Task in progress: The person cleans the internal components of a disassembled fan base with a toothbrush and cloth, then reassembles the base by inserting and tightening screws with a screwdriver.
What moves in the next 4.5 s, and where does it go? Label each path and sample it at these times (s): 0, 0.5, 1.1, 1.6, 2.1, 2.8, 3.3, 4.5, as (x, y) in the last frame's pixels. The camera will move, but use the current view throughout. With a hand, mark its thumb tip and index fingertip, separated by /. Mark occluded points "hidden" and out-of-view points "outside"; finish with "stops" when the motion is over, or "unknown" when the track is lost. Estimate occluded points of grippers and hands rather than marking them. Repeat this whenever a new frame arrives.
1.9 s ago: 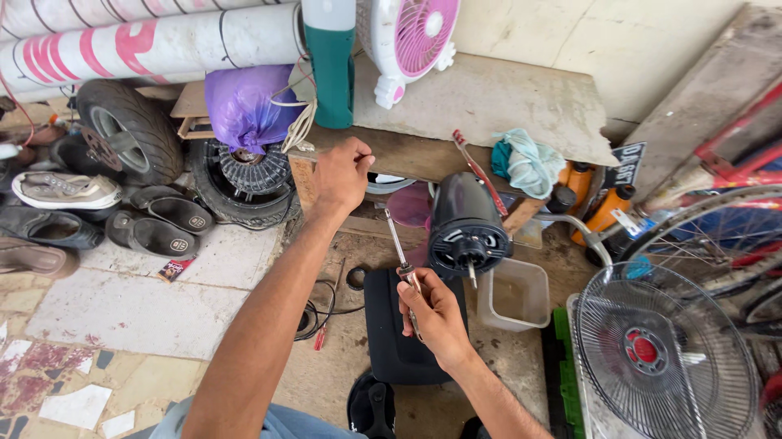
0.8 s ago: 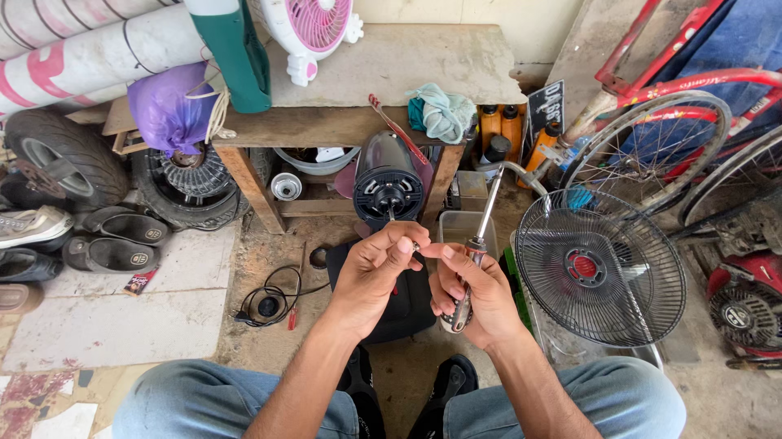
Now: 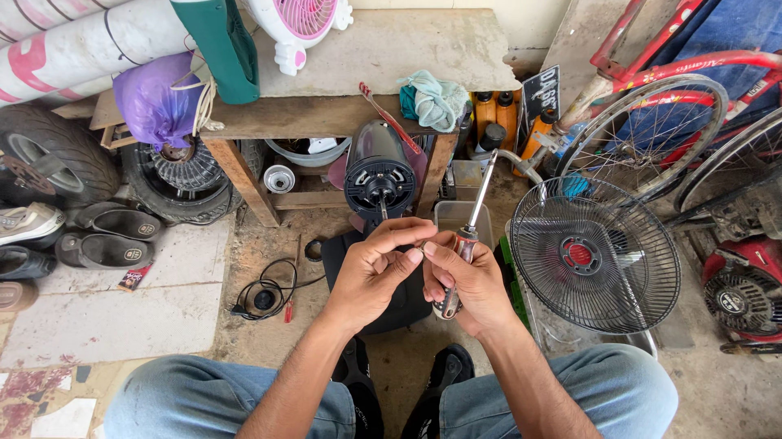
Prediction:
screwdriver with patterned handle: (467, 239) (439, 242) (376, 277) (378, 273) (381, 277) (377, 277) (373, 262) (373, 252)
small metal screw: (420, 245) (403, 238) (347, 214) (350, 220) (354, 216) (360, 216) (369, 201) (361, 193)
left hand: (419, 255)/(430, 236) (403, 248)/(405, 233) (336, 211)/(345, 210) (342, 213)/(350, 218) (347, 213)/(357, 216) (354, 211)/(361, 217) (361, 198)/(370, 204) (364, 204)/(377, 211)
right hand: (434, 246)/(428, 252) (419, 243)/(414, 256) (374, 279)/(365, 245) (381, 283)/(369, 249) (384, 273)/(370, 247) (379, 272)/(374, 267) (378, 254)/(374, 256) (380, 239)/(368, 245)

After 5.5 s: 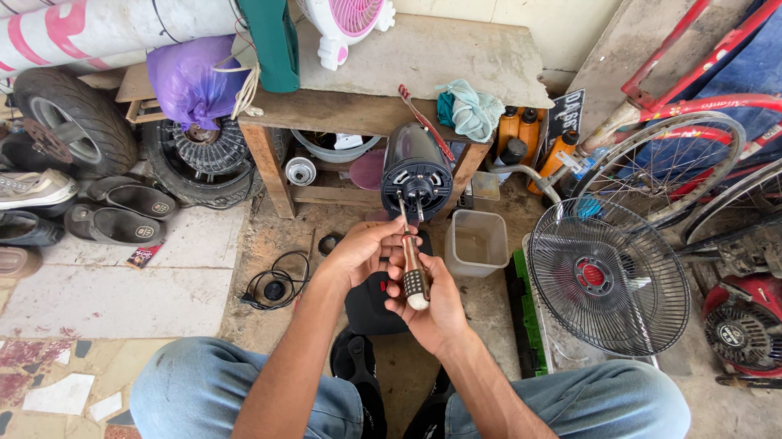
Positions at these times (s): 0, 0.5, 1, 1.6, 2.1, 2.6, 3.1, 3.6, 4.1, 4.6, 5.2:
screwdriver with patterned handle: (409, 248) (398, 250) (400, 251) (404, 254) (404, 249) (392, 245) (404, 247) (394, 248) (393, 248) (394, 250) (397, 244)
left hand: (399, 218)/(411, 232) (406, 215)/(394, 227) (397, 215)/(412, 218) (403, 207)/(404, 222) (399, 265)/(377, 276) (405, 270)/(392, 257) (424, 306)/(384, 252) (389, 259)/(391, 244) (396, 290)/(394, 243) (378, 267)/(395, 264) (414, 265)/(401, 239)
right hand: (421, 254)/(397, 261) (410, 261)/(399, 269) (412, 260)/(388, 262) (406, 255)/(398, 262) (405, 238)/(389, 255) (401, 231)/(383, 246) (410, 233)/(389, 236) (408, 237)/(390, 232) (408, 235)/(391, 237) (406, 233)/(390, 235) (410, 229)/(393, 233)

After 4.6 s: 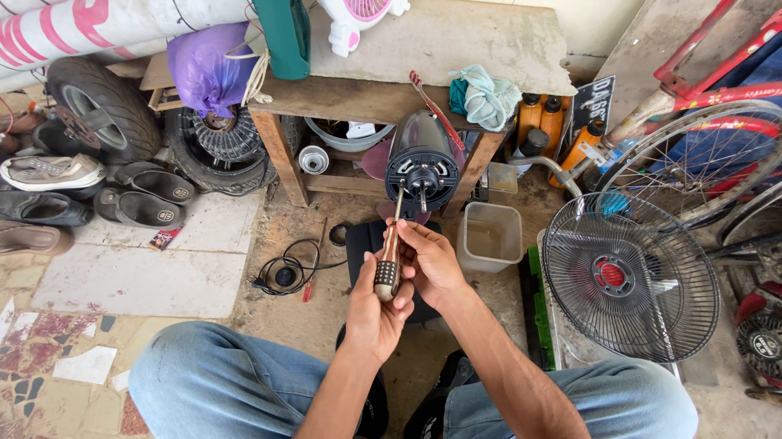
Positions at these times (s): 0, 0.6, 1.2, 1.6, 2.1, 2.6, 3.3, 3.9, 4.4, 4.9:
screwdriver with patterned handle: (391, 240) (394, 234) (394, 235) (398, 234) (395, 239) (395, 236) (393, 233) (391, 234) (386, 234) (350, 168)
left hand: (373, 256)/(392, 255) (409, 256)/(395, 229) (396, 251)/(384, 231) (414, 266)/(392, 226) (374, 251)/(394, 244) (406, 272)/(397, 233) (392, 253)/(393, 255) (398, 255)/(386, 249) (391, 253)/(375, 251) (358, 200)/(342, 197)
right hand: (403, 223)/(388, 224) (408, 219)/(392, 222) (408, 219)/(388, 221) (407, 219)/(390, 219) (408, 219)/(388, 219) (409, 226)/(395, 220) (407, 220)/(391, 212) (406, 221)/(389, 212) (401, 224)/(381, 223) (344, 182)/(346, 182)

